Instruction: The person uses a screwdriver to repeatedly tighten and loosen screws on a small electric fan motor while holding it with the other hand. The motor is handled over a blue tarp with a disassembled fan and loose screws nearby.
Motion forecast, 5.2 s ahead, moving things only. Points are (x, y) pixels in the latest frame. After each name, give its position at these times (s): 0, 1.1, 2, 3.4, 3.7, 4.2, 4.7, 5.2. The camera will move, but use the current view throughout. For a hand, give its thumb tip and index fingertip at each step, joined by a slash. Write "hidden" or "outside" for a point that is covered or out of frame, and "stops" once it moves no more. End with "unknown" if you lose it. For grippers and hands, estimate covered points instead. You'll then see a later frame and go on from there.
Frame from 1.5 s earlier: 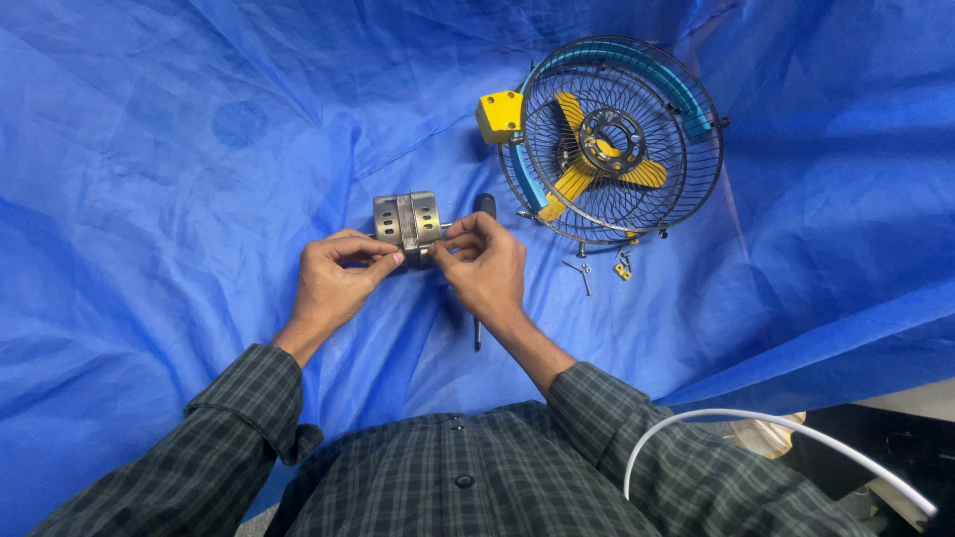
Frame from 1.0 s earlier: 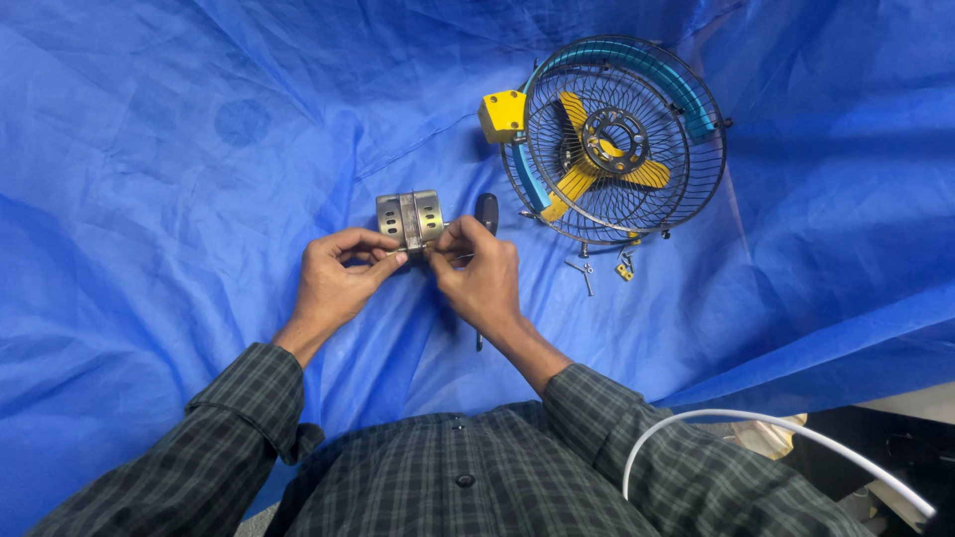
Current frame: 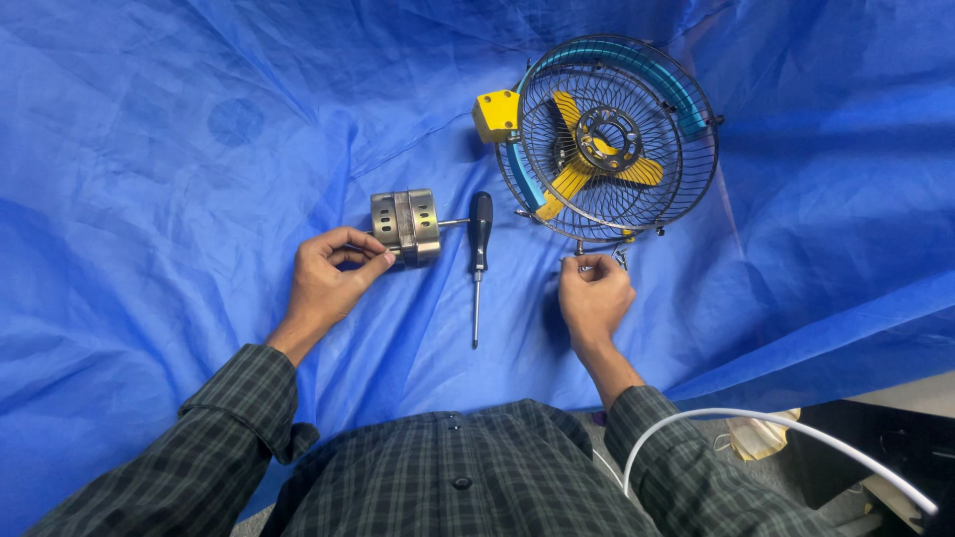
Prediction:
right hand: (571, 260)/(576, 266) (567, 271)/(573, 270) (403, 261)/(402, 248) (409, 244)/(416, 244) stops

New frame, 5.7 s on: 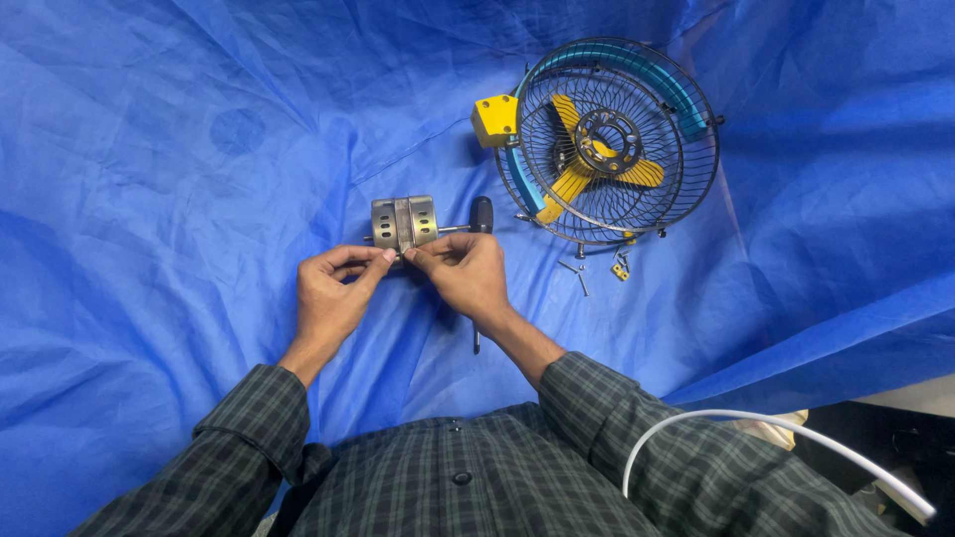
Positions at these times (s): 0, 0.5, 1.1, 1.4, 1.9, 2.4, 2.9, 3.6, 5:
black-handled screwdriver: (479, 260) (479, 260) (479, 260) (480, 260) (510, 230) (526, 234) (527, 234) (528, 236) (518, 246)
left hand: (389, 259)/(385, 256) (391, 260)/(387, 255) (390, 256)/(384, 256) (391, 255)/(386, 255) (389, 257)/(385, 256) (390, 258)/(386, 255) (390, 258)/(387, 255) (390, 258)/(387, 254) (392, 265)/(367, 242)
right hand: (413, 253)/(420, 254) (414, 253)/(419, 253) (471, 252)/(500, 236) (472, 261)/(493, 248) (512, 227)/(515, 223) (533, 228)/(532, 230) (533, 228)/(532, 231) (535, 230)/(532, 235) (517, 227)/(514, 238)

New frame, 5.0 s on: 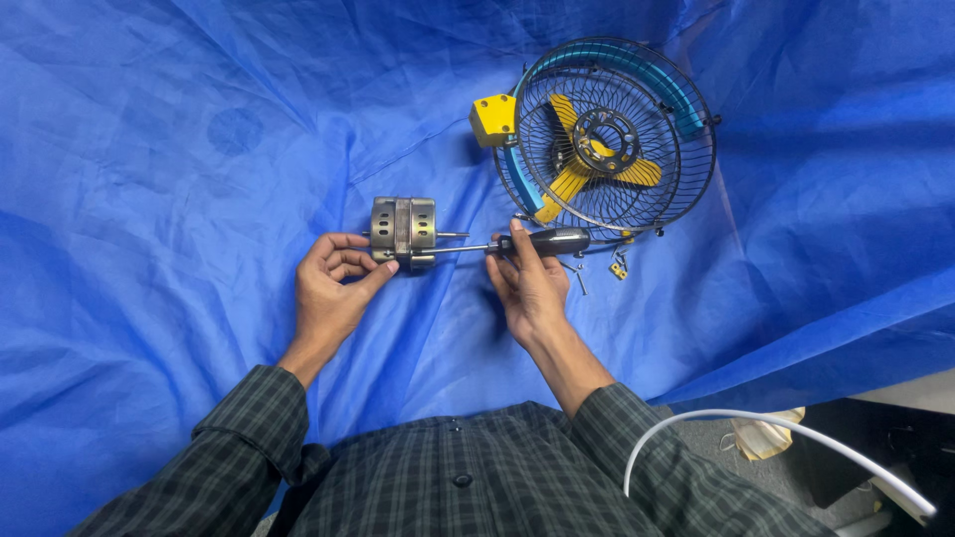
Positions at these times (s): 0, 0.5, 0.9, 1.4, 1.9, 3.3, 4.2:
left hand: (392, 265)/(367, 242) (392, 268)/(368, 237) (392, 267)/(369, 236) (393, 267)/(369, 237) (393, 268)/(369, 238) (395, 266)/(380, 250) (390, 259)/(387, 252)

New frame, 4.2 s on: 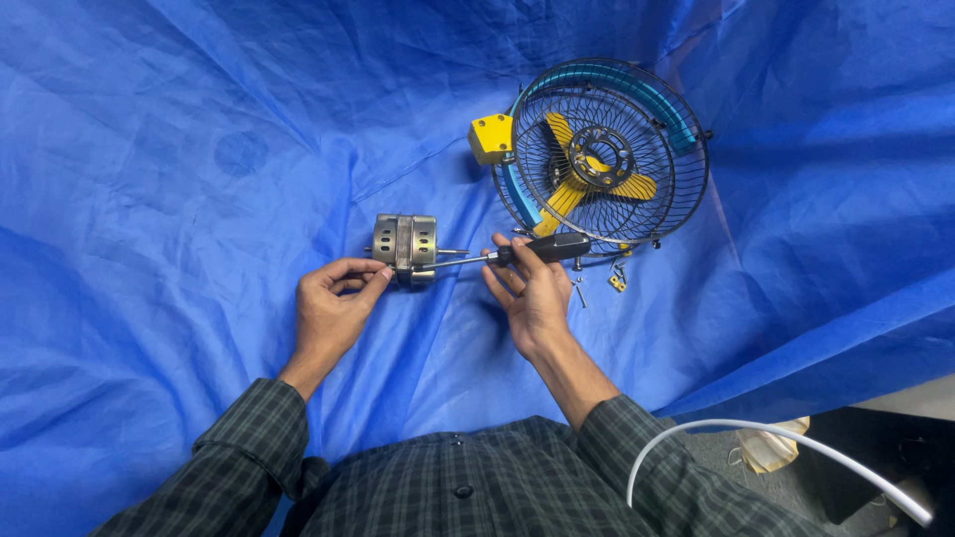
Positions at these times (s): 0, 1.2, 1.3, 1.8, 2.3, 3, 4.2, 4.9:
black-handled screwdriver: (518, 254) (441, 258) (441, 257) (441, 255) (442, 256) (440, 255) (520, 261) (519, 260)
right hand: (517, 243)/(520, 242) (403, 269)/(421, 271) (402, 269)/(420, 269) (403, 268)/(422, 267) (403, 270)/(424, 270) (402, 269)/(423, 270) (529, 242)/(517, 253) (527, 240)/(515, 251)

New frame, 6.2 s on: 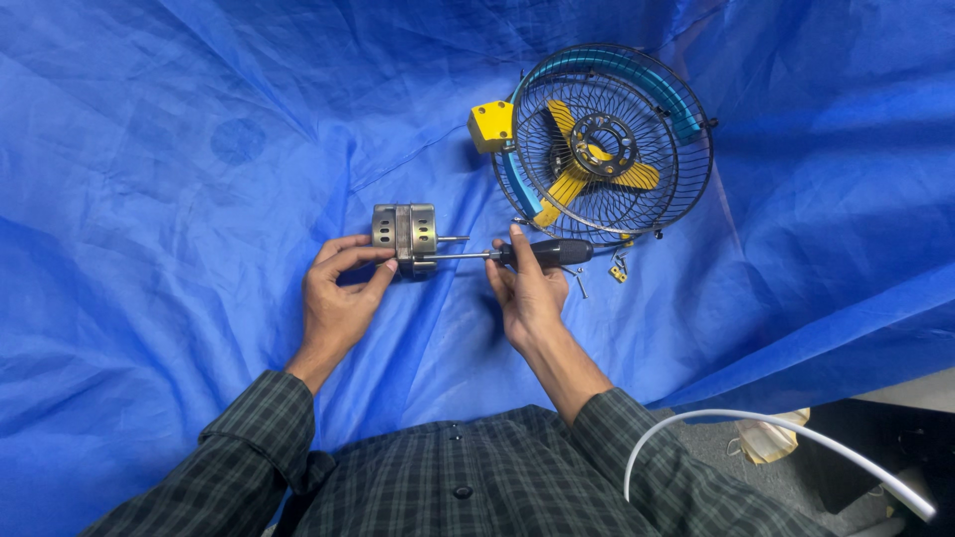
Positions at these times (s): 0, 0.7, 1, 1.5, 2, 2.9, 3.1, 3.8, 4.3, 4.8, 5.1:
black-handled screwdriver: (519, 255) (518, 251) (520, 242) (521, 247) (519, 234) (522, 234) (520, 227) (526, 239) (524, 226) stops
right hand: (515, 228)/(515, 240) (516, 231)/(517, 226) (507, 224)/(508, 227) (503, 227)/(502, 231) (505, 218)/(503, 223) (516, 225)/(506, 214) (511, 213)/(506, 223) (508, 215)/(509, 221) (508, 209)/(507, 213) stops

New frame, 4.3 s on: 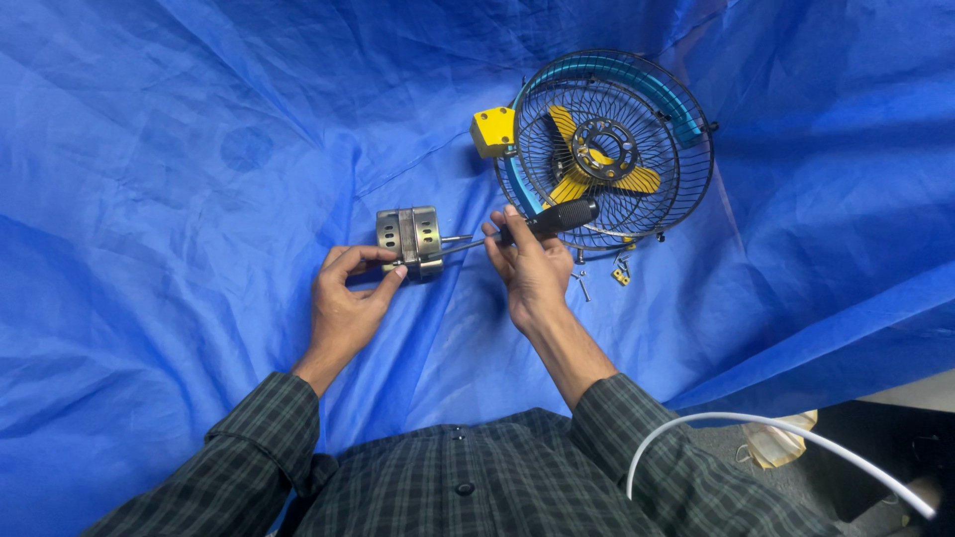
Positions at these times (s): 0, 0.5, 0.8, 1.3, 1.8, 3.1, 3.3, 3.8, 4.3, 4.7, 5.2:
black-handled screwdriver: (527, 228) (524, 224) (524, 226) (557, 222) (454, 254) (437, 248) (437, 249) (437, 247) (438, 248) (500, 225) (529, 224)
right hand: (511, 211)/(509, 215) (511, 209)/(513, 211) (514, 210)/(512, 213) (549, 198)/(548, 203) (416, 262)/(432, 255) (416, 260)/(431, 249) (417, 260)/(432, 248) (413, 259)/(434, 249) (416, 260)/(433, 252) (492, 217)/(484, 218) (523, 204)/(517, 213)

